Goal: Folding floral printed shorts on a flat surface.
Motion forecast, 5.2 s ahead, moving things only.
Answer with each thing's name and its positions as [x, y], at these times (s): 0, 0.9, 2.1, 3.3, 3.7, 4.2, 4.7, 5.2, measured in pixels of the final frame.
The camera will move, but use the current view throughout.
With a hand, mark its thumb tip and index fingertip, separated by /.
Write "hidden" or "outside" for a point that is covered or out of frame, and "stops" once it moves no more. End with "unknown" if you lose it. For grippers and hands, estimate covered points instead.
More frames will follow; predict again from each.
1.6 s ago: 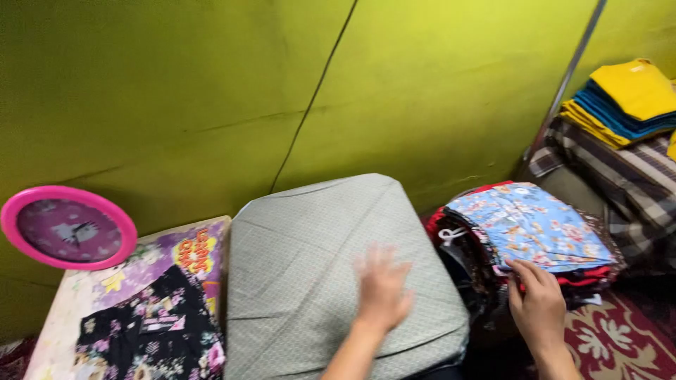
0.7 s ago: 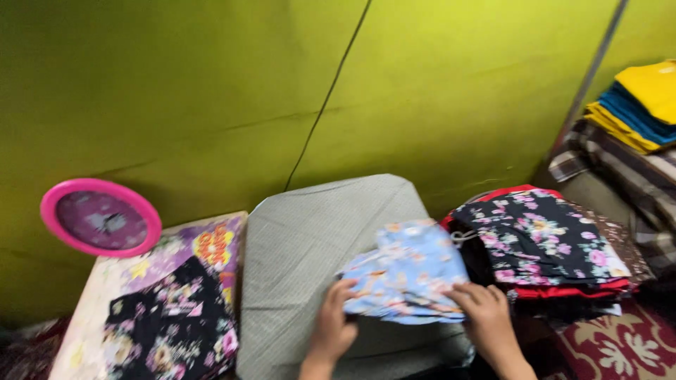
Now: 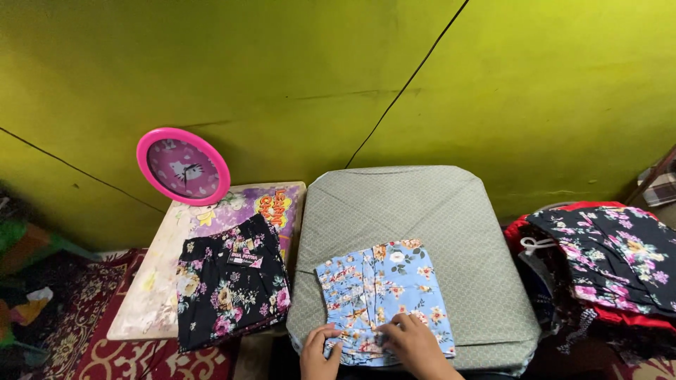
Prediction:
light blue floral shorts: [383, 301] [410, 302] [429, 309] [418, 217] [405, 273] [404, 288] [403, 292] [405, 294]
left hand: [339, 340]/[340, 335] [331, 338]/[329, 322] [320, 348]/[325, 334] [331, 258]/[333, 239] [335, 327]/[339, 330] [356, 316]/[363, 310] [388, 328]/[368, 285] [391, 329]/[370, 287]
right hand: [384, 343]/[378, 327] [498, 305]/[495, 286] [550, 308]/[547, 298] [549, 235]/[548, 226] [521, 313]/[518, 311] [464, 317]/[462, 294] [455, 313]/[470, 279] [399, 319]/[399, 278]

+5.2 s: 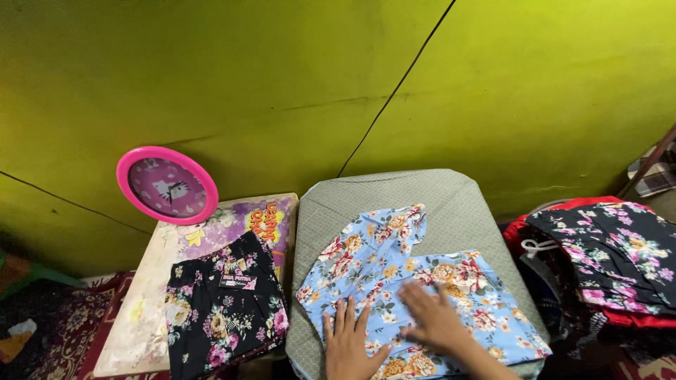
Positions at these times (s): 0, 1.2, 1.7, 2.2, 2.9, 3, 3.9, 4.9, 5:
light blue floral shorts: [404, 306] [401, 304] [413, 304] [418, 304] [418, 297] [417, 295] [422, 325] [416, 216] [406, 253]
left hand: [391, 344]/[367, 303] [384, 339]/[359, 310] [385, 343]/[365, 313] [367, 302]/[356, 283] [368, 311]/[348, 280] [369, 308]/[348, 280] [338, 320]/[330, 295] [337, 273]/[340, 259] [344, 315]/[349, 301]
right hand: [399, 333]/[396, 289] [461, 264]/[463, 257] [492, 278]/[504, 260] [362, 326]/[359, 293] [368, 299]/[367, 262] [364, 293]/[362, 259] [483, 315]/[484, 301] [550, 216]/[549, 212] [521, 278]/[517, 269]

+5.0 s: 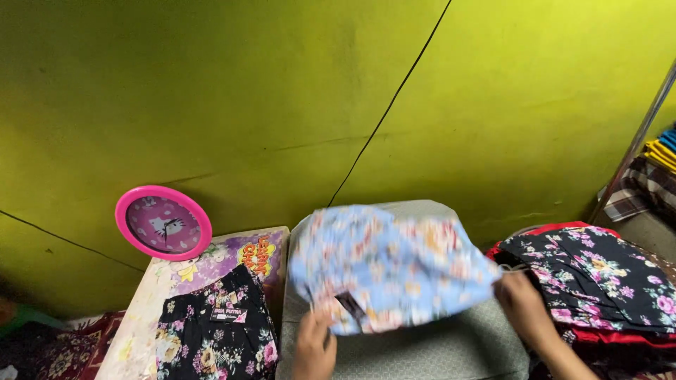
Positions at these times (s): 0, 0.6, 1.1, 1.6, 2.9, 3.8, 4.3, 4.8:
light blue floral shorts: [389, 272] [379, 323] [388, 325] [382, 321] [396, 322] [398, 316] [399, 328] [405, 351]
left hand: [332, 335]/[336, 321] [331, 373]/[328, 370] [364, 354]/[346, 326] [365, 359]/[346, 332] [343, 337]/[334, 325] [341, 338]/[323, 311] [340, 331]/[325, 311] [334, 336]/[312, 313]
right hand: [497, 292]/[492, 284] [492, 363]/[490, 348] outside/[409, 330] [382, 376]/[378, 329] [364, 326]/[344, 314] [339, 309]/[331, 282] [405, 277]/[378, 242] [446, 342]/[451, 311]

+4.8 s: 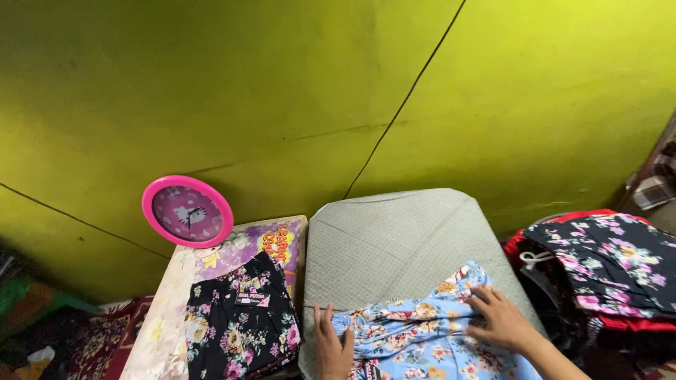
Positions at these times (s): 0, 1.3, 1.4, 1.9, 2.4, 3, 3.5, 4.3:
light blue floral shorts: [423, 340] [423, 204] [415, 229] [404, 289] [410, 290] [410, 302] stops
left hand: [352, 324]/[330, 301] [329, 255]/[337, 238] [340, 279]/[349, 267] [360, 356]/[368, 345] [357, 362]/[364, 358] [388, 342]/[381, 311] [384, 342]/[366, 312] [384, 343]/[350, 314]
right hand: [463, 332]/[469, 302] [506, 222]/[519, 196] [508, 257]/[517, 240] [508, 344]/[512, 313] [529, 330]/[543, 326] [401, 371]/[396, 333] [457, 326]/[483, 294] [447, 263]/[433, 250]

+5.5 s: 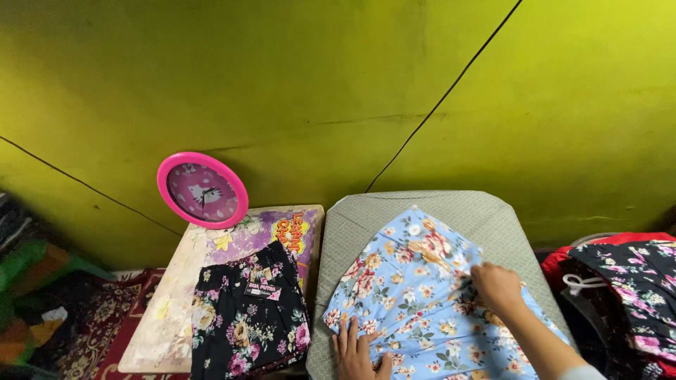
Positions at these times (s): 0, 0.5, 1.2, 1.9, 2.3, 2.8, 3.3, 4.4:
light blue floral shorts: [431, 311] [443, 314] [439, 299] [439, 310] [446, 335] [453, 340] [445, 264] [444, 323]
left hand: [388, 348]/[380, 339] [385, 354]/[363, 321] [392, 351]/[364, 314] [394, 347]/[364, 315] [385, 341]/[351, 310] [358, 311]/[365, 302] [371, 318]/[379, 296] [401, 355]/[382, 319]
right hand: [479, 275]/[482, 283] [366, 350]/[357, 313] [374, 322]/[363, 283] [418, 244]/[414, 240] [489, 307]/[483, 291] [533, 333]/[521, 316] [561, 306]/[554, 292] outside/[418, 363]

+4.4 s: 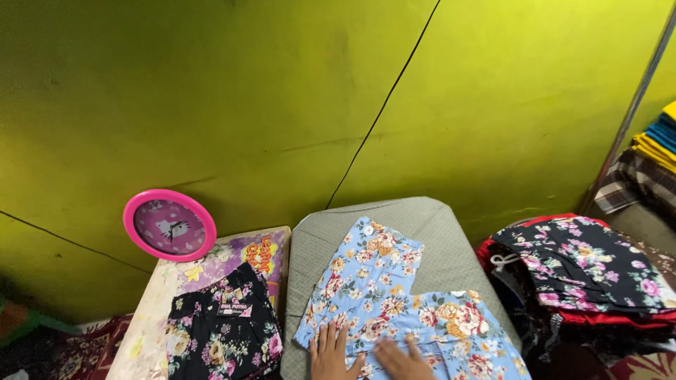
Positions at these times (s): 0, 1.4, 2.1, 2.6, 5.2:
light blue floral shorts: [396, 315] [390, 308] [385, 304] [393, 312] [395, 328]
left hand: [364, 353]/[346, 324] [359, 363]/[320, 329] [362, 360]/[322, 325] [361, 354]/[326, 324] unknown
right hand: outside/[371, 349] [345, 345]/[327, 314] [331, 324]/[310, 302] [361, 266]/[363, 243] [417, 268]/[405, 270]

